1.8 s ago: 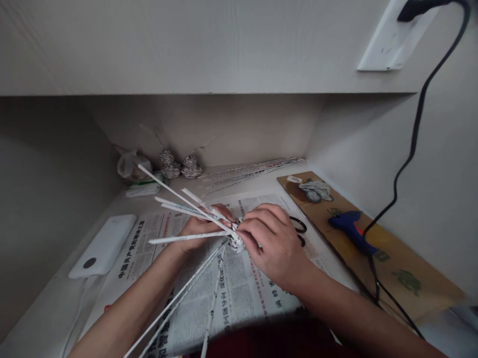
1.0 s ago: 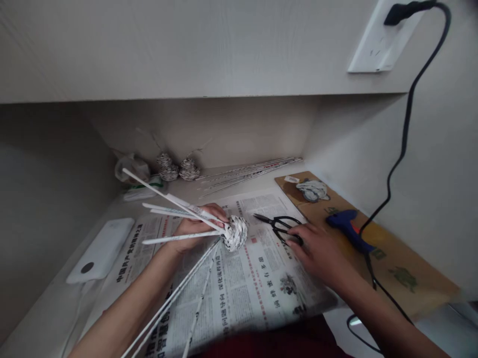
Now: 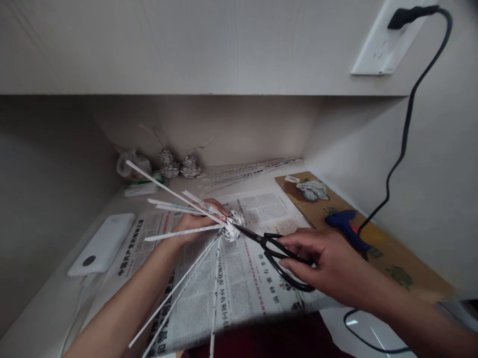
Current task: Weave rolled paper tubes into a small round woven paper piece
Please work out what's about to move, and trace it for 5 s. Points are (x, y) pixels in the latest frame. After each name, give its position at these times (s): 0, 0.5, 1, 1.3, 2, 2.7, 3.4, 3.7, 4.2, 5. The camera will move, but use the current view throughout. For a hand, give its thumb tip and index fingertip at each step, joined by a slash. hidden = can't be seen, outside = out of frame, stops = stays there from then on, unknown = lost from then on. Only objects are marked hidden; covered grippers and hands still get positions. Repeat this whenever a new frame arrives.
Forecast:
round woven paper piece with spokes: (232, 226) (232, 226) (233, 232) (234, 236) (232, 232) (229, 226) (233, 233) stops
black scissors: (270, 246) (270, 244) (272, 243) (274, 244) (279, 238) (279, 216) stops
blue hot glue gun: (346, 225) (346, 225) (346, 225) (346, 225) (346, 225) (346, 225) (345, 226) (348, 221) (327, 227) (281, 236)
left hand: (225, 219)/(227, 219) (225, 219)/(228, 219) (230, 222)/(233, 223) (233, 226)/(235, 228) (231, 221)/(231, 222) (225, 217)/(224, 214) (231, 222)/(231, 220) (229, 220)/(229, 218) (228, 220)/(227, 217) (233, 221)/(230, 219)
right hand: (284, 260)/(278, 254) (287, 255)/(277, 250) (287, 253)/(279, 247) (286, 252)/(283, 249) (294, 244)/(287, 238) (289, 224)/(283, 216) (348, 238)/(352, 233) (354, 231)/(355, 215) (318, 243)/(318, 254) (278, 254)/(277, 257)

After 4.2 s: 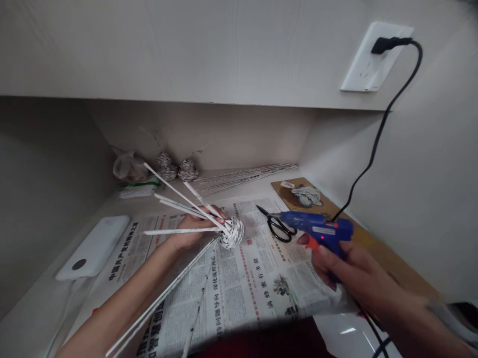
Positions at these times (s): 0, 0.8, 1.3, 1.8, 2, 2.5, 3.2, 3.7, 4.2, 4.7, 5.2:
round woven paper piece with spokes: (232, 233) (231, 235) (232, 236) (233, 238) (234, 237) (232, 236) (230, 233) (219, 223) (189, 217) (184, 210) (184, 209)
blue hot glue gun: (317, 230) (277, 239) (271, 241) (269, 242) (272, 242) (277, 249) (314, 225) (361, 233) (349, 230) (335, 225) (335, 225)
left hand: (225, 223)/(223, 220) (229, 224)/(227, 223) (229, 225)/(228, 226) (229, 227)/(228, 227) (228, 228)/(228, 226) (227, 227)/(227, 226) (224, 223)/(222, 222) (213, 216)/(212, 214) (185, 210)/(186, 208) (182, 203)/(182, 202) (182, 201)/(181, 201)
right hand: (311, 246)/(311, 257) (273, 257)/(271, 261) (266, 259)/(270, 260) (263, 260)/(269, 258) (265, 261)/(269, 259) (274, 267)/(274, 260) (308, 234)/(306, 236) (357, 239)/(365, 231) (304, 216)/(304, 213) (213, 191)/(214, 190) (209, 187)/(205, 189)

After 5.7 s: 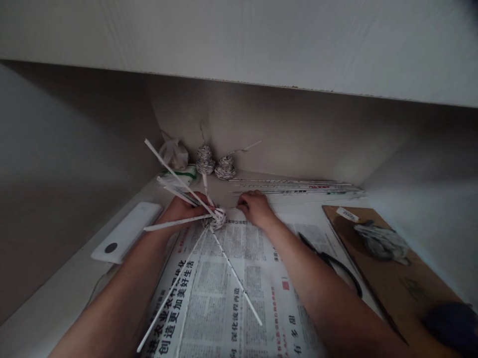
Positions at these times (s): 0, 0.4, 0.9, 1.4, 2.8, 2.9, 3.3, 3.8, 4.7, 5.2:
round woven paper piece with spokes: (216, 218) (217, 209) (214, 204) (215, 205) (217, 210) (218, 210) (218, 211) (219, 212) (225, 221) (222, 222)
rolled paper tube: (291, 200) (295, 191) (320, 189) (336, 190) (329, 209) (329, 207) (326, 206) (323, 206) (314, 218) (314, 218)
left hand: (216, 210)/(214, 208) (212, 200)/(210, 197) (207, 195)/(205, 192) (209, 195)/(206, 194) (215, 199)/(215, 200) (215, 200)/(216, 200) (217, 200)/(217, 201) (217, 202)/(217, 202) (223, 209)/(225, 212) (222, 210)/(222, 210)
right hand: (239, 205)/(240, 205) (236, 193)/(230, 192) (236, 192)/(227, 194) (235, 194)/(229, 198) (237, 198)/(231, 202) (237, 198)/(232, 202) (235, 199)/(230, 203) (235, 200)/(230, 204) (232, 211)/(228, 211) (232, 203)/(233, 207)

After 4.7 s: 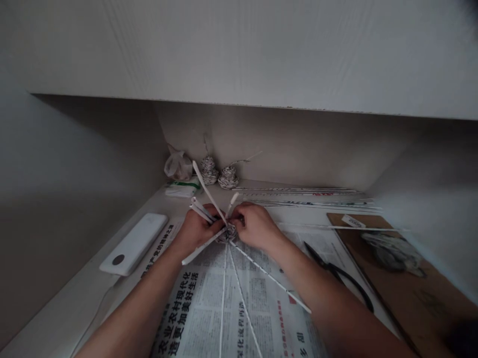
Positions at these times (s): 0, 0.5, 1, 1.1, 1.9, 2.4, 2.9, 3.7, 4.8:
round woven paper piece with spokes: (229, 232) (225, 232) (225, 235) (225, 236) (223, 236) (222, 238) (223, 234) (222, 235) (246, 258)
blue hot glue gun: hidden (473, 344) (473, 344) (473, 344) (473, 344) (473, 344) (473, 344) (473, 344) outside
rolled paper tube: (317, 227) (317, 227) (318, 228) (320, 228) (319, 229) (318, 228) (316, 226) (315, 228) (331, 252)
left hand: (226, 219)/(229, 222) (225, 220)/(226, 220) (225, 221)/(228, 222) (226, 222)/(228, 223) (224, 221)/(223, 223) (222, 222)/(223, 226) (222, 220)/(223, 222) (227, 221)/(223, 222) (248, 243)/(245, 241)
right hand: (235, 221)/(231, 221) (235, 213)/(236, 217) (234, 221)/(228, 223) (233, 221)/(228, 224) (228, 224)/(230, 225) (232, 224)/(231, 224) (234, 222)/(234, 224) (233, 224)/(233, 224) outside

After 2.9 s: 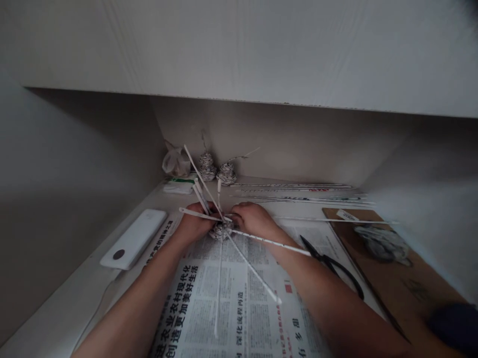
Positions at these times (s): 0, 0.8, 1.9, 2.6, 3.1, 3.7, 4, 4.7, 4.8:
round woven paper piece with spokes: (222, 229) (221, 230) (245, 251) (255, 266) (258, 269) stops
blue hot glue gun: (454, 323) (454, 323) outside (389, 338) (350, 319) (337, 315) (336, 317) (325, 309) (324, 308)
rolled paper tube: (312, 220) (311, 221) (325, 244) (328, 250) (327, 245) (329, 247) (329, 247) (330, 251) (329, 253)
left hand: (221, 215)/(222, 217) (225, 216)/(222, 218) (247, 236)/(244, 235) (257, 248)/(255, 246) (262, 249)/(257, 247) stops
right hand: (233, 217)/(232, 219) (232, 219)/(232, 219) outside (370, 351)/(334, 316) (332, 334)/(313, 315) (323, 331)/(308, 311) (322, 331)/(306, 310) (313, 324)/(303, 291) (312, 323)/(302, 293)

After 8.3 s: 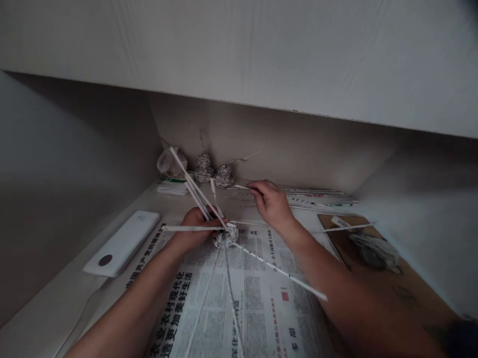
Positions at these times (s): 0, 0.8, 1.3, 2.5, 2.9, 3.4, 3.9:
round woven paper piece with spokes: (226, 236) (234, 233) (238, 244) (240, 242) stops
rolled paper tube: (306, 232) (313, 221) (311, 224) stops
rolled paper tube: (300, 200) (320, 221) (318, 227) stops
left hand: (231, 221)/(224, 225) (235, 219)/(229, 221) (241, 230)/(237, 228) (240, 227)/(242, 225) (241, 227)/(241, 225) (242, 227)/(240, 224) (239, 231)/(244, 224)
right hand: (252, 190)/(245, 189) (249, 212)/(240, 210) (243, 220)/(239, 220) (245, 222)/(240, 223) stops

